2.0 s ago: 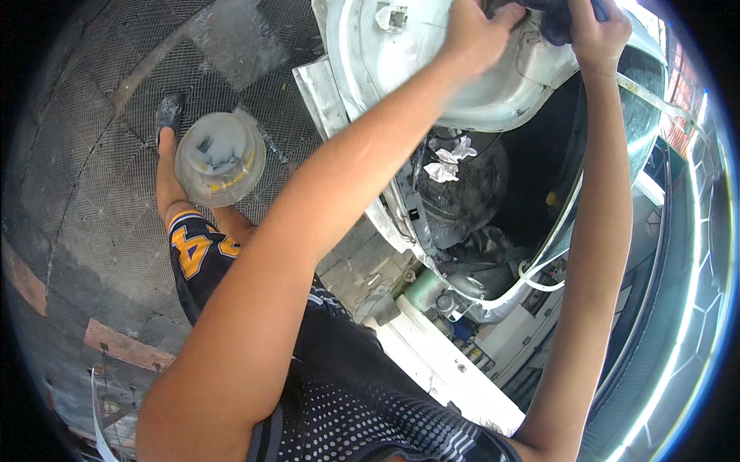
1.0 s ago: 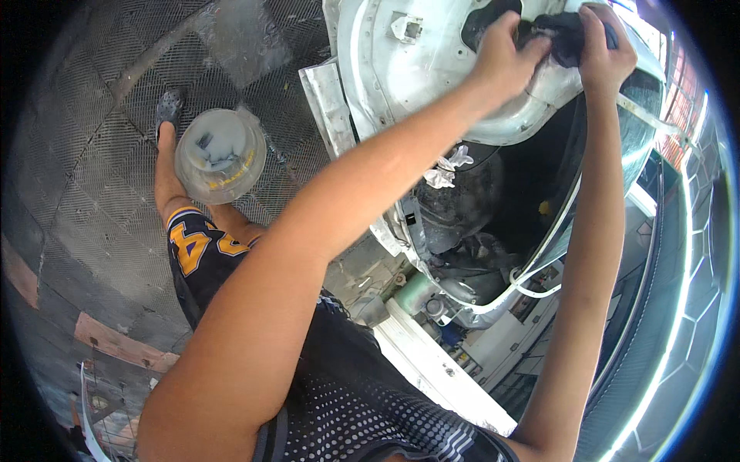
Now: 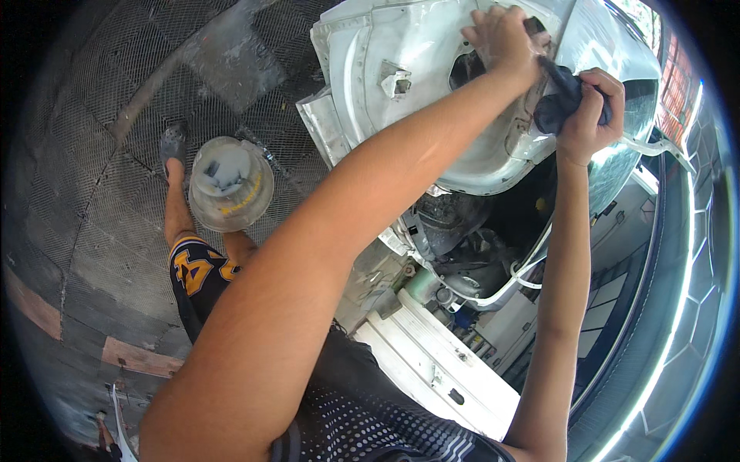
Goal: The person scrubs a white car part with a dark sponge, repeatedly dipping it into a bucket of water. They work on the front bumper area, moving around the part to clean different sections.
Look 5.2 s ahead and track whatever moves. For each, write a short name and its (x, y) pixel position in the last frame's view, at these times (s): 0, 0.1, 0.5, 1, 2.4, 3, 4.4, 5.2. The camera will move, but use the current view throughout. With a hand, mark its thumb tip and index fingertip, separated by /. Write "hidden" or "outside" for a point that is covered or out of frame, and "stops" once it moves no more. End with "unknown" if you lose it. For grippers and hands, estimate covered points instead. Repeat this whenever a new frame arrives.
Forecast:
small black sanding pad: (534, 27) (532, 27) (527, 33) (512, 99) (500, 98) (492, 120) (441, 124) (515, 145)
dark blue cloth: (563, 102) (562, 102) (559, 103) (563, 97) (560, 89) (563, 84) (536, 93) hidden
left hand: (532, 32)/(515, 21) (544, 44)/(527, 34) (549, 49)/(534, 44) (526, 105)/(509, 100) (518, 106)/(503, 103) (511, 125)/(495, 120) (458, 132)/(443, 122) (512, 141)/(506, 135)
right hand: (588, 84)/(582, 75) (587, 86)/(582, 77) (589, 83)/(583, 72) (588, 78)/(585, 68) (597, 67)/(587, 57) (598, 66)/(589, 56) (577, 62)/(571, 53) (576, 53)/(574, 49)

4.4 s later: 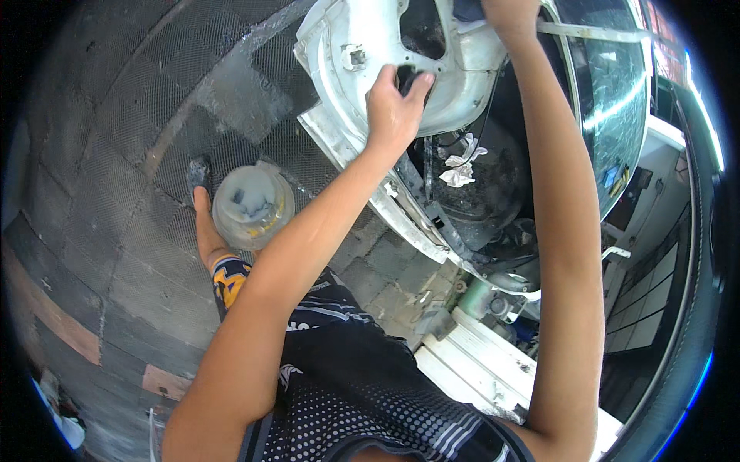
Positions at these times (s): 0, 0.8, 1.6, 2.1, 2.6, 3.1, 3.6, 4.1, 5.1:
small black sanding pad: (407, 79) (480, 68) (469, 80) (480, 55) (409, 93) (112, 236) (243, 190) (247, 181) (259, 157)
dark blue cloth: (469, 8) hidden hidden hidden (456, 5) (397, 188) (266, 215) (265, 209) (264, 184)
left hand: (425, 80)/(410, 77) (476, 66)/(464, 59) (469, 81)/(463, 77) (471, 61)/(474, 55) (418, 91)/(396, 91) (114, 219)/(111, 223) (250, 193)/(249, 187) (248, 178)/(243, 174) (260, 156)/(266, 155)
right hand: outside outside outside outside outside (416, 154)/(402, 139) (253, 208)/(258, 200) (255, 193)/(260, 184) (248, 197)/(258, 175)

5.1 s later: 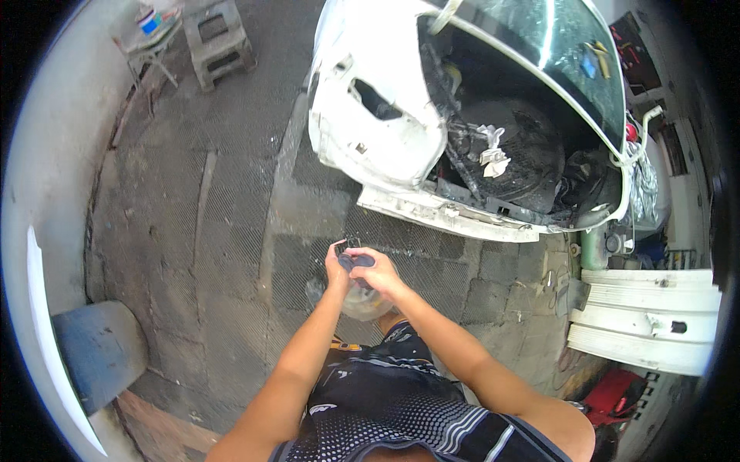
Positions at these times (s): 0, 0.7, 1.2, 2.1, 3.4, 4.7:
small black sanding pad: (343, 246) (368, 85) (378, 117) (409, 121) hidden (384, 93)
dark blue cloth: (356, 261) (377, 48) (388, 77) (383, 60) (387, 46) (390, 45)
left hand: (343, 245)/(347, 243) (379, 85)/(376, 79) (387, 105)/(382, 106) (422, 120)/(408, 130) (389, 92)/(374, 80) (382, 76)/(377, 78)
right hand: (350, 274)/(349, 257) (359, 62)/(364, 55) (372, 82)/(380, 75) (360, 57)/(366, 50) (371, 49)/(373, 43) (371, 45)/(373, 42)

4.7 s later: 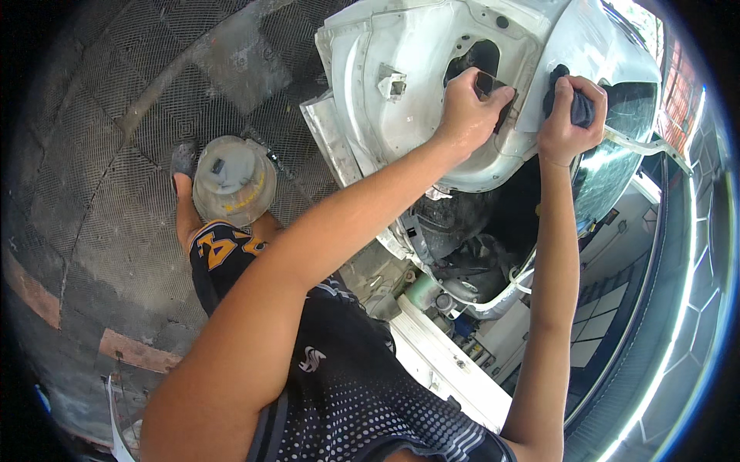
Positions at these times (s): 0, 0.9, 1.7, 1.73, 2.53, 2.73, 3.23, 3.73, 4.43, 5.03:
small black sanding pad: (490, 89) (513, 32) (499, 104) (498, 104) (454, 34) (448, 55) (451, 47) (435, 58) (448, 23) (438, 35)
dark blue cloth: (572, 102) (576, 92) (578, 98) (579, 97) (561, 71) (562, 84) (561, 79) (564, 81) (549, 72) (556, 74)
left hand: (513, 83)/(503, 73) (525, 45)/(512, 40) (511, 105)/(496, 99) (512, 108)/(498, 102) (455, 44)/(456, 29) (454, 68)/(460, 47) (454, 61)/(460, 44) (435, 52)/(433, 48) (462, 27)/(450, 19) (438, 39)/(436, 37)
right hand: (563, 76)/(568, 79) (564, 71)/(569, 71) (568, 77)/(572, 76) (567, 76)/(570, 75) (549, 54)/(554, 51) (550, 62)/(555, 62) (553, 67)/(563, 67) (554, 65)/(563, 65) (530, 51)/(541, 54) (545, 57)/(554, 63)

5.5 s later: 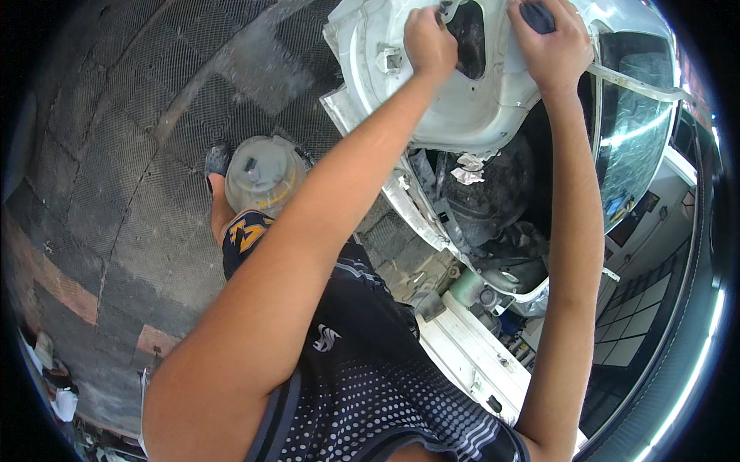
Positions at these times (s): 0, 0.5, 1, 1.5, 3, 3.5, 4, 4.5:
small black sanding pad: (442, 16) (448, 15) (484, 81) (489, 87) (497, 102) (433, 103) (475, 95) (509, 43)
dark blue cloth: (536, 17) (549, 24) (554, 25) (557, 24) (549, 16) (551, 20) (557, 25) (556, 25)
left hand: (440, 22)/(435, 15) (468, 13)/(456, 13) (485, 84)/(475, 75) (485, 128)/(489, 92) (516, 140)/(494, 102) (457, 117)/(452, 98) (487, 127)/(490, 100) (490, 30)/(505, 17)

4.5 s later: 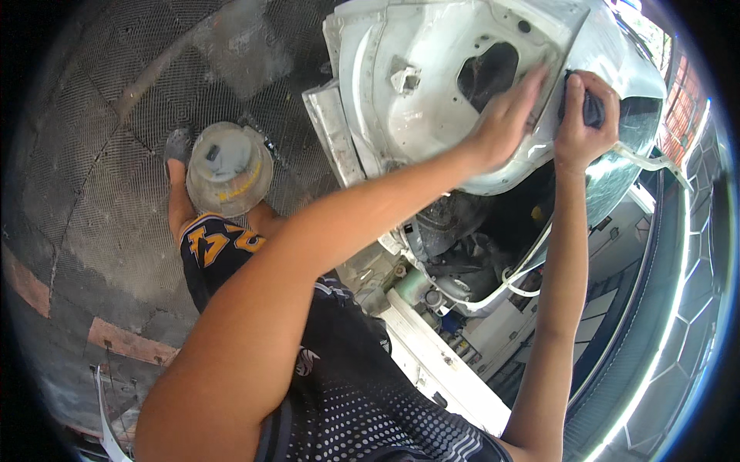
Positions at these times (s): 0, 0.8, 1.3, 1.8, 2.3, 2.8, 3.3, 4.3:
small black sanding pad: (536, 104) (543, 73) (545, 62) (528, 95) (536, 53) (226, 88) (53, 230) (233, 160)
dark blue cloth: (589, 106) (585, 115) (585, 117) (585, 118) (586, 111) (574, 104) (384, 83) (224, 182)
left hand: (528, 90)/(538, 74) (537, 75)/(549, 59) (548, 85)/(555, 60) (524, 92)/(534, 79) (531, 71)/(525, 62) (219, 69)/(224, 67) (58, 223)/(52, 223) (236, 156)/(245, 152)
right hand: (573, 80)/(578, 82) (573, 85)/(577, 87) (572, 83)/(578, 86) (572, 87)/(577, 90) (572, 80)/(578, 84) (566, 75)/(571, 80) (362, 81)/(372, 74) (227, 172)/(231, 173)

